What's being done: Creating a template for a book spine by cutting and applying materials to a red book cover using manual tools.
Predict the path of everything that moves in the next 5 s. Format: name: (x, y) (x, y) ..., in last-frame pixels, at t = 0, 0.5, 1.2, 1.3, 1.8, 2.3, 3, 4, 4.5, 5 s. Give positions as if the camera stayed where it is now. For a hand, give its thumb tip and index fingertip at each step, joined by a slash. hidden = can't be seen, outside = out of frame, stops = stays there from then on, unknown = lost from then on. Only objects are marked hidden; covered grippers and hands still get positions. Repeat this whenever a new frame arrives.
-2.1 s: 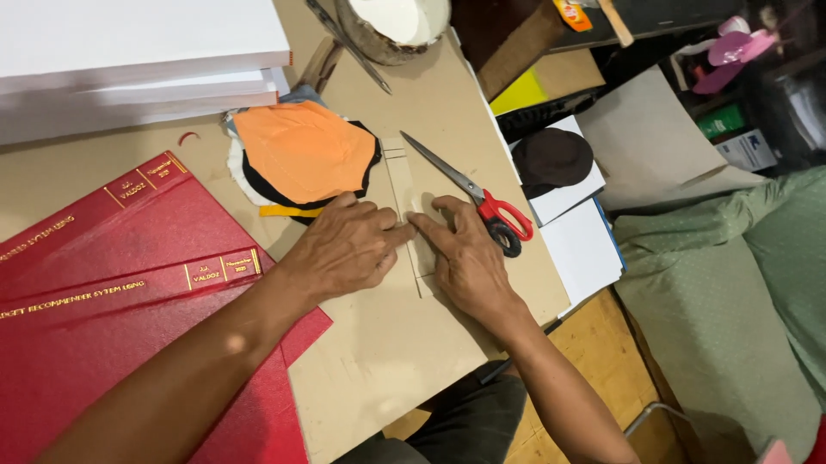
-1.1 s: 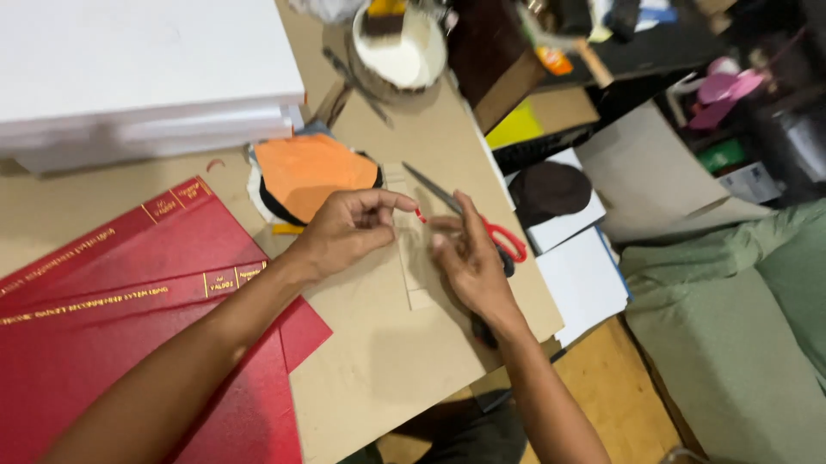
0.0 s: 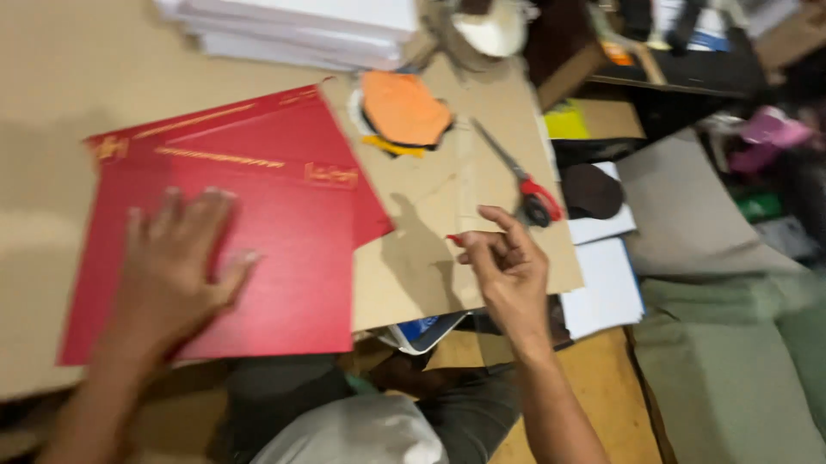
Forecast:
red book cover with gold lettering: (217, 251) (290, 337) (303, 360) (302, 362) (305, 371) stops
small red strip: (456, 240) (375, 263) (319, 235) (315, 233) stops
left hand: (251, 261)/(229, 198) (268, 296)/(251, 312) (336, 316)/(313, 291) (339, 314)/(313, 288) (342, 315)/(317, 289) (347, 311)/(324, 286) (346, 309)/(322, 281) (344, 306)/(321, 273) (343, 300)/(317, 279) (342, 300)/(316, 280)
right hand: (469, 236)/(479, 213) (387, 269)/(394, 232) (322, 237)/(332, 198) (319, 234)/(327, 198) (318, 233)/(320, 203) (321, 233)/(318, 210) (321, 234)/(322, 213) (316, 237)/(320, 212) (322, 231)/(323, 210) (322, 234)/(322, 199)

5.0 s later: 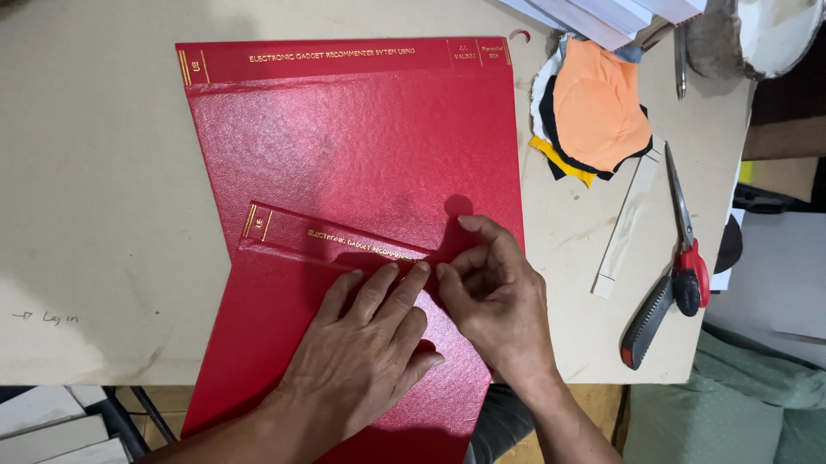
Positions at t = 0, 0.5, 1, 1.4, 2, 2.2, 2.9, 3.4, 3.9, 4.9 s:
left hand: (439, 355)/(413, 315) (437, 353)/(410, 319) (425, 356)/(400, 330) (432, 359)/(412, 323) (440, 362)/(417, 311) (445, 361)/(433, 299) (437, 362)/(416, 313) (436, 358)/(413, 308) (415, 356)/(389, 323) (416, 346)/(386, 313)
right hand: (443, 271)/(457, 224) (444, 270)/(458, 218) (473, 285)/(494, 244) (466, 284)/(486, 246) (474, 280)/(492, 243) (475, 280)/(492, 245) (457, 290)/(471, 256) (457, 293)/(465, 261) (492, 286)/(514, 242) (472, 298)/(495, 260)

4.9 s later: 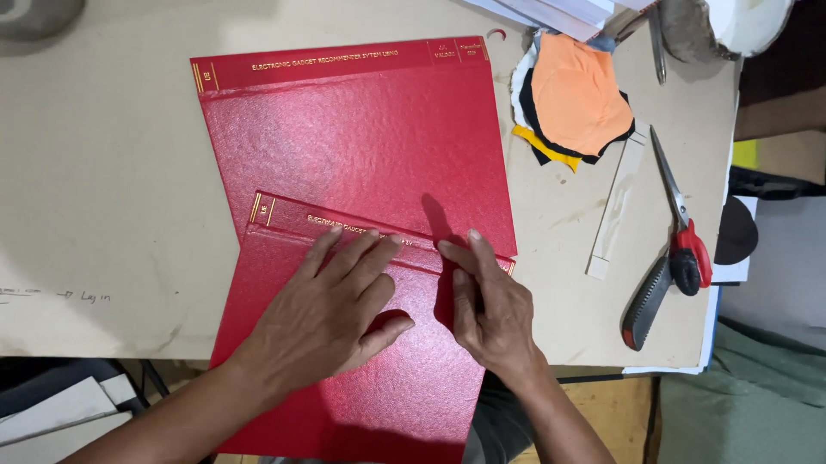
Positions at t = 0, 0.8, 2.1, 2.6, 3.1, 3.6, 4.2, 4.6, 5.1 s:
red book cover with gold lettering: (355, 335) (357, 337) (355, 335) (356, 339) (355, 336) (356, 340) (349, 342) (342, 331) (340, 323)
bundle of orange and multicolored rags: (573, 98) (573, 98) (573, 98) (573, 98) (573, 98) (573, 98) (562, 88) (564, 126) (515, 227)
left hand: (410, 322)/(381, 291) (415, 319)/(400, 292) (419, 319)/(403, 291) (412, 318)/(395, 287) (408, 317)/(395, 284) (406, 318)/(379, 293) (384, 315)/(368, 299) (396, 298)/(407, 273) (403, 300)/(406, 276)
right hand: (461, 276)/(477, 235) (455, 277)/(466, 242) (458, 277)/(467, 242) (466, 276)/(486, 235) (457, 278)/(436, 249) (457, 280)/(441, 248) (577, 92)/(577, 55) (580, 112)/(589, 75) (523, 229)/(541, 191)

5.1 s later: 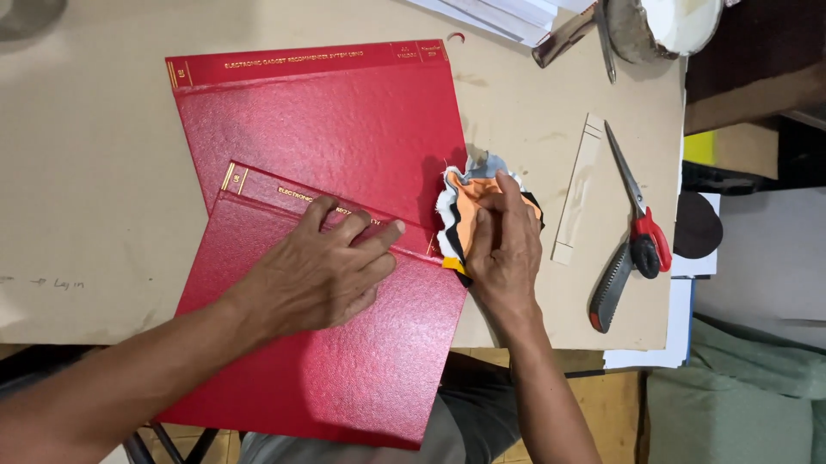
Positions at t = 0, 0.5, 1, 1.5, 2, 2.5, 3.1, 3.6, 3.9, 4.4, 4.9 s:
bundle of orange and multicolored rags: (483, 213) (483, 214) (484, 213) (481, 205) (421, 221) (440, 234) (446, 243) (440, 233) (417, 229) (404, 222) (419, 225)
left hand: (378, 284)/(380, 261) (379, 278)/(373, 263) (381, 292)/(377, 261) (367, 267)/(356, 262) (368, 271)/(359, 258) (364, 272)/(360, 263) (366, 270)/(356, 258) (367, 272)/(354, 260) (362, 281)/(346, 259) stops
right hand: (488, 213)/(502, 175) (489, 212)/(505, 175) (488, 211)/(508, 176) (469, 222)/(478, 180) (401, 249)/(385, 213) (449, 245)/(453, 193) (442, 261)/(452, 203) (440, 253)/(470, 198) (416, 259)/(393, 222) (393, 252)/(368, 220) (420, 252)/(433, 200)

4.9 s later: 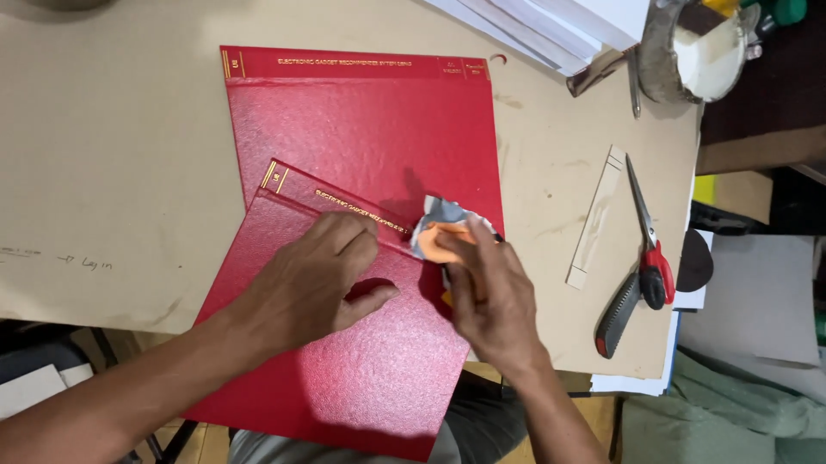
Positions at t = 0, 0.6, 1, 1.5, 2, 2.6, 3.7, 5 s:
red book cover with gold lettering: (334, 317) (334, 317) (315, 296) (284, 266) (286, 290) stops
bundle of orange and multicolored rags: (454, 238) (494, 228) (457, 237) (503, 271) (493, 316) (492, 316) (494, 319) (455, 279)
left hand: (383, 290)/(367, 261) (386, 290)/(366, 265) (388, 294)/(360, 267) (395, 317)/(370, 306) (390, 300)/(389, 301) (397, 305)/(401, 301) (390, 298)/(398, 300) (381, 286)/(382, 269)
right hand: (450, 265)/(473, 216) (493, 245)/(527, 197) (443, 266)/(426, 232) (487, 290)/(501, 250) (461, 324)/(484, 293) (460, 327)/(482, 292) (462, 326)/(487, 292) (445, 304)/(419, 271)

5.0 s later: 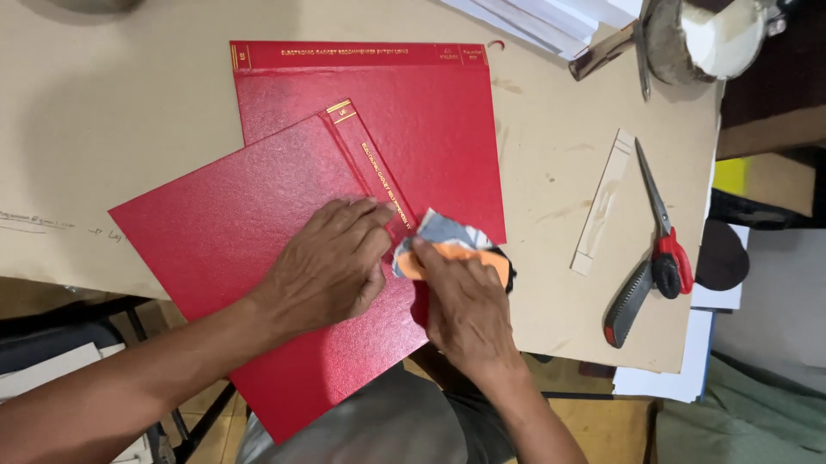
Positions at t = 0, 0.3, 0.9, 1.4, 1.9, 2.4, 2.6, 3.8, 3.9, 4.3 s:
red book cover with gold lettering: (289, 262) (291, 264) (291, 264) (286, 270) (315, 298) (316, 199) (328, 215) outside stops
red book cover with gold lettering: (400, 139) (400, 139) (400, 139) (400, 139) (400, 139) (400, 139) (400, 139) (383, 294) (382, 295) (400, 282)
bundle of orange and multicolored rags: (452, 255) (468, 244) (471, 257) (465, 204) (489, 225) (502, 188) (488, 213) (479, 277) (467, 243) (385, 94)
left hand: (380, 262)/(381, 246) (391, 279)/(387, 239) (396, 289)/(384, 243) (371, 239)/(308, 254) (248, 265)/(183, 197) (193, 161)/(204, 152) (206, 174)/(220, 156) outside outside (384, 251)/(384, 197)
right hand: (443, 281)/(415, 246) (463, 259)/(489, 204) (468, 275)/(491, 221) (457, 221)/(481, 173) (485, 254)/(520, 210) (514, 191)/(559, 142) (492, 209)/(545, 157) (502, 270)/(538, 219) (492, 232)/(521, 185) (416, 98)/(445, 37)

